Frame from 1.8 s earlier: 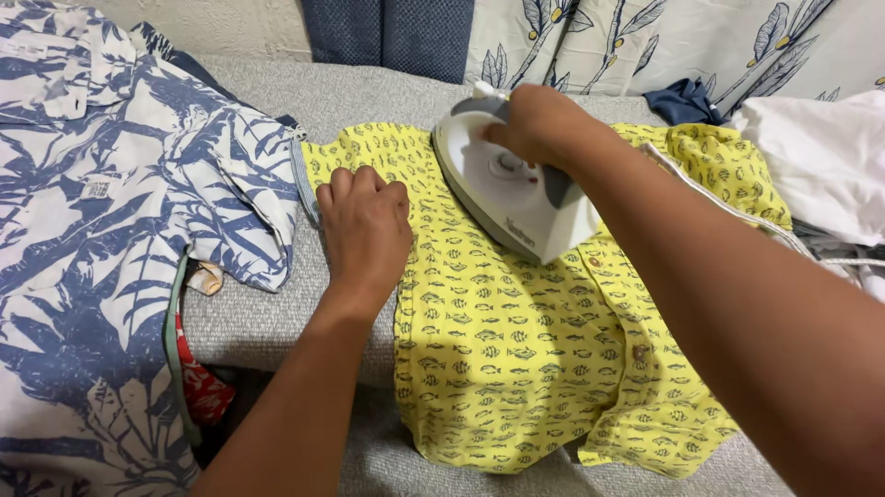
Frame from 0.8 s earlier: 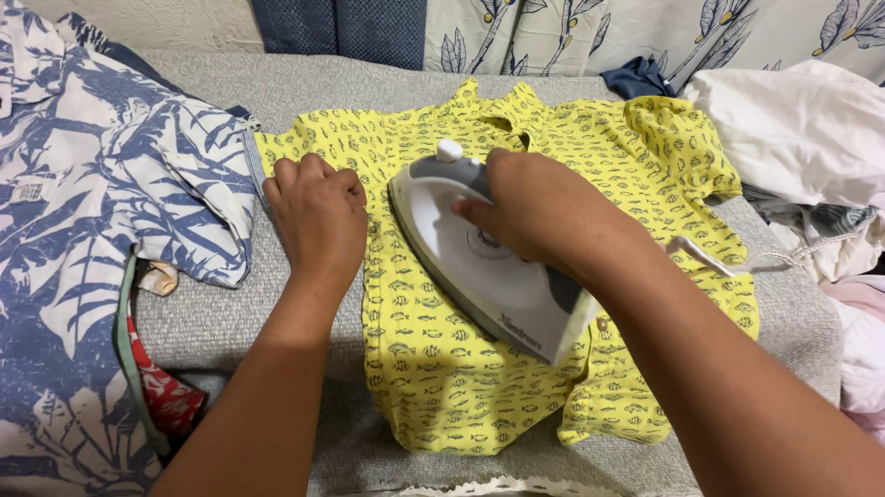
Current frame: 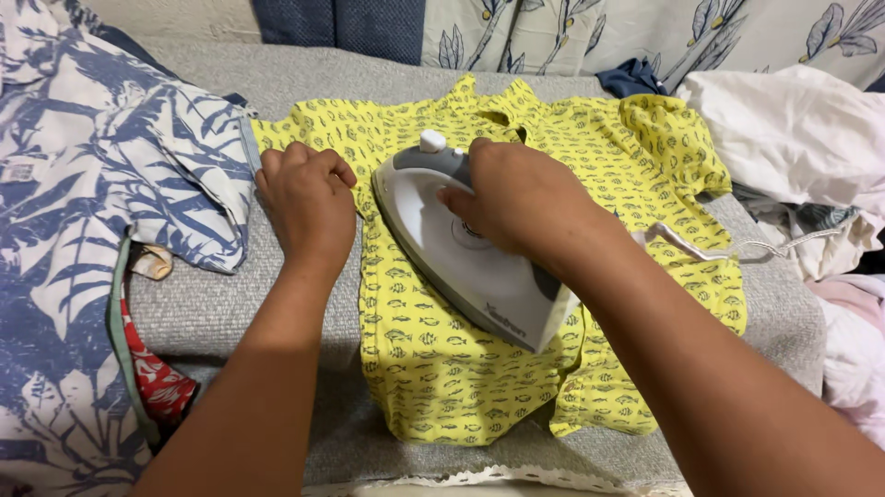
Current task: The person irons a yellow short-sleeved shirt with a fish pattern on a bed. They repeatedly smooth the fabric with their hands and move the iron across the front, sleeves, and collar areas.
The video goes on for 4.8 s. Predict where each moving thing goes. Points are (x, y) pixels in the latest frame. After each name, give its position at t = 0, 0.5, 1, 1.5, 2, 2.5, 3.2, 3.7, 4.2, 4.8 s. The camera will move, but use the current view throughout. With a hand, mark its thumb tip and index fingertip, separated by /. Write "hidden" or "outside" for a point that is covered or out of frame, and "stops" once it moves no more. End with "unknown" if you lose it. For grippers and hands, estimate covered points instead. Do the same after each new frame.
white and gray steam iron: (473, 242) (496, 254) (466, 160) (483, 190) (470, 142) (487, 197) (488, 230) (473, 268) (490, 332) (496, 281)
left hand: (335, 176)/(349, 184) (338, 175)/(351, 185) (365, 187)/(376, 198) (371, 184)/(373, 198) (377, 179)/(379, 190) (382, 238)/(353, 209) (376, 236)/(352, 230) (354, 231)/(342, 222) (337, 201)/(343, 196) (367, 200)/(341, 141)
right hand: (442, 201)/(485, 191) (467, 202)/(504, 199) (437, 115)/(466, 110) (454, 150)/(487, 147) (440, 103)/(472, 99) (451, 152)/(480, 153) (456, 184)/(492, 179) (445, 221)/(487, 203) (463, 281)/(508, 261) (470, 233)/(515, 225)

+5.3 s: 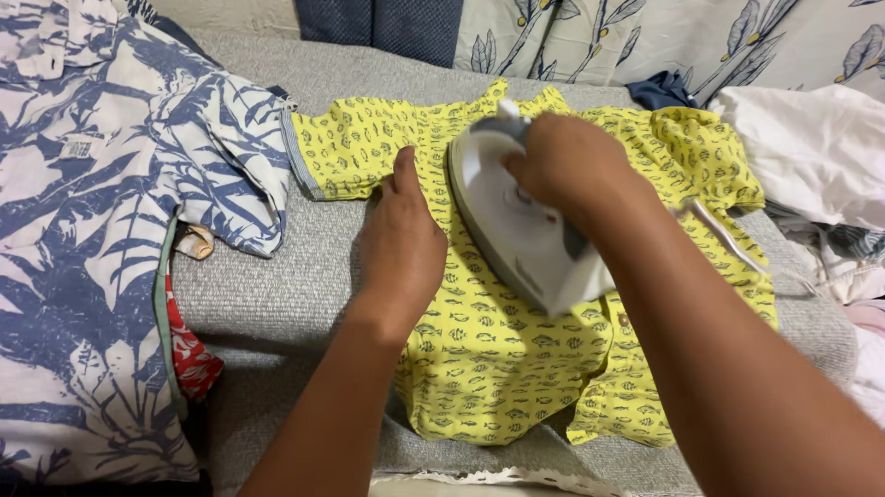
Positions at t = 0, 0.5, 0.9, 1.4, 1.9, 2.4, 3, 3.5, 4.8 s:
white and gray steam iron: (527, 211) (517, 153) (520, 208) (507, 151) (522, 205) (525, 273) (527, 249) (571, 205) (678, 216)
left hand: (419, 218)/(400, 148) (415, 211)/(411, 168) (411, 214)/(408, 174) (414, 220)/(410, 177) (409, 214)/(406, 175) (402, 211)/(401, 175) (406, 209)/(402, 176) (412, 208)/(405, 171) (526, 227)/(480, 181)
right hand: (509, 165)/(534, 165) (495, 115)/(527, 109) (493, 160)/(527, 163) (485, 111)/(513, 107) (490, 162)/(520, 169) (503, 223)/(544, 212) (504, 202)/(542, 197) (557, 146)/(590, 147) (684, 196)/(695, 178)

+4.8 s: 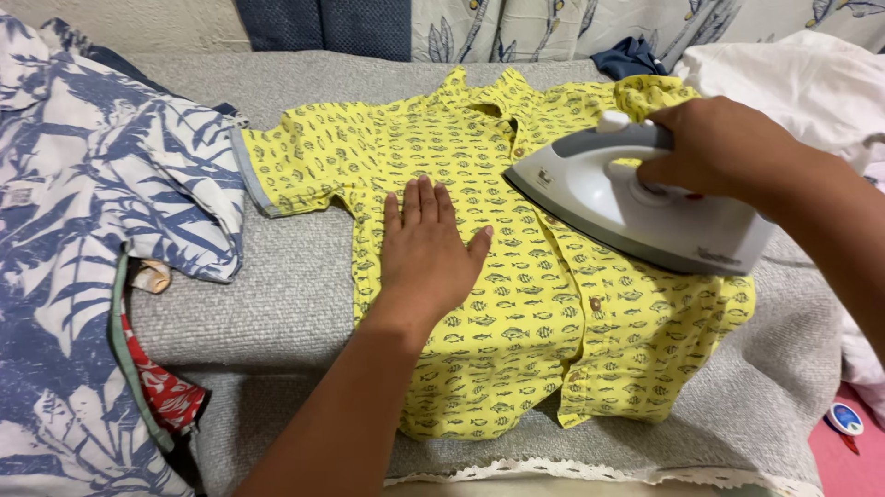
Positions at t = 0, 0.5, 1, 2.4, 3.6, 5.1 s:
white and gray steam iron: (640, 197) (611, 183) (694, 240) (712, 253) (714, 241) (679, 236)
left hand: (486, 228)/(436, 185) (480, 229)/(429, 186) (475, 239)/(425, 196) (470, 240)/(422, 197) (461, 238)/(425, 198) (460, 236)/(425, 195)
right hand: (642, 177)/(653, 157) (611, 159)/(620, 120) (697, 221)/(710, 202) (698, 249)/(741, 233) (720, 232)/(709, 200) (678, 215)/(693, 181)

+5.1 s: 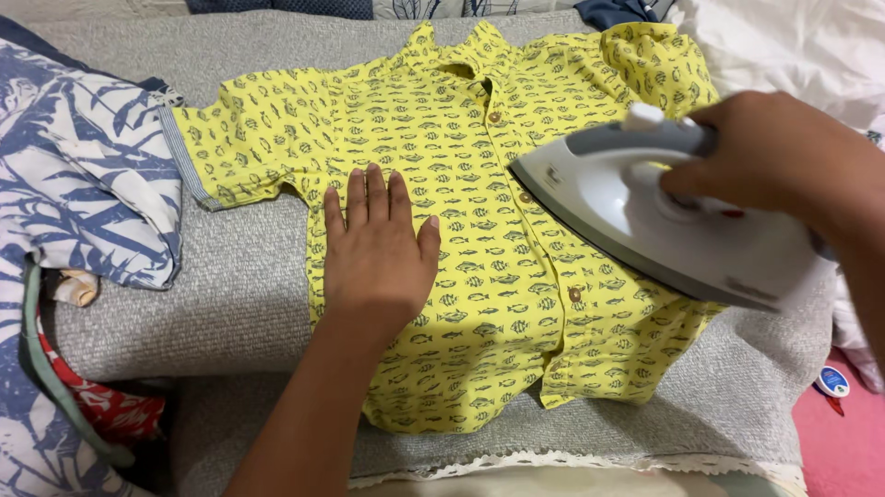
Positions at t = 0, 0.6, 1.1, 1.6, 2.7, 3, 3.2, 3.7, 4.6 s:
white and gray steam iron: (669, 211) (630, 195) (636, 191) (661, 196) (598, 140) (634, 205) (615, 176) (604, 131) (769, 254)
left hand: (430, 221)/(390, 176) (428, 222)/(389, 178) (433, 221)/(393, 176) (463, 172)/(454, 141) (483, 109)/(485, 75) (481, 108)/(484, 71) (476, 108)/(477, 69) (495, 147)/(458, 108) (448, 219)/(386, 175)
right hand: (669, 189)/(685, 150) (627, 167)/(649, 150) (636, 164)/(663, 150) (640, 143)/(701, 136) (578, 88)/(624, 97) (616, 145)/(676, 151) (598, 118)/(651, 127) (583, 80)/(630, 83) (763, 184)/(830, 202)

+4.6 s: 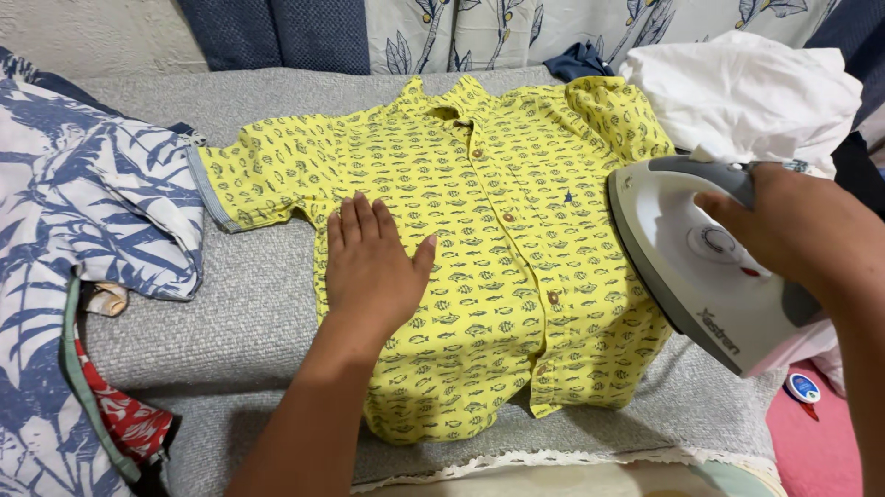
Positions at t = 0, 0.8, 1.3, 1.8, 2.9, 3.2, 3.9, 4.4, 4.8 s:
white and gray steam iron: (712, 258) (666, 241) (642, 205) (628, 258) (618, 247) (604, 198) (620, 234) (571, 175) (566, 159)
right hand: (698, 197)/(756, 211) (656, 189)/(704, 209) (628, 156)/(675, 184) (604, 209)/(646, 225) (592, 193)/(644, 203) (588, 154)/(635, 164) (598, 184)/(649, 190) (548, 140)/(591, 144) (541, 121)/(586, 131)

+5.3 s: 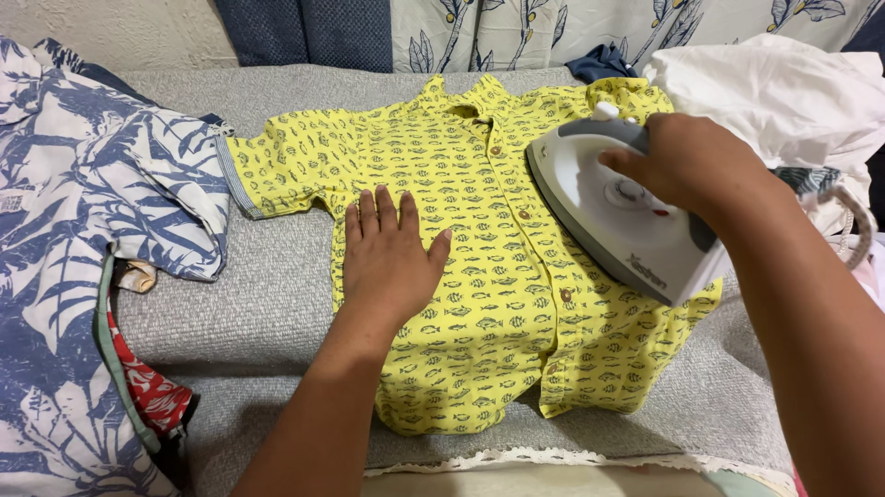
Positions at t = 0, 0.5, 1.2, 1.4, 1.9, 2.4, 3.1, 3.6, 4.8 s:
white and gray steam iron: (622, 204) (612, 171) (652, 195) (679, 225) (683, 281) (617, 204) (622, 215) (674, 254) (713, 264)
left hand: (445, 232)/(403, 193) (446, 232)/(404, 193) (445, 230)/(402, 192) (447, 232)/(403, 193) (492, 254)/(478, 213) (538, 266)/(542, 253) (562, 285)/(555, 312) (570, 282)/(556, 303) (539, 225)/(528, 211)
right hand: (603, 160)/(653, 171) (595, 132)/(643, 140) (634, 152)/(675, 168) (659, 176)/(715, 193) (664, 227)/(722, 234) (595, 159)/(645, 164) (602, 170)/(654, 182) (658, 200)/(717, 205) (692, 212)/(749, 214)

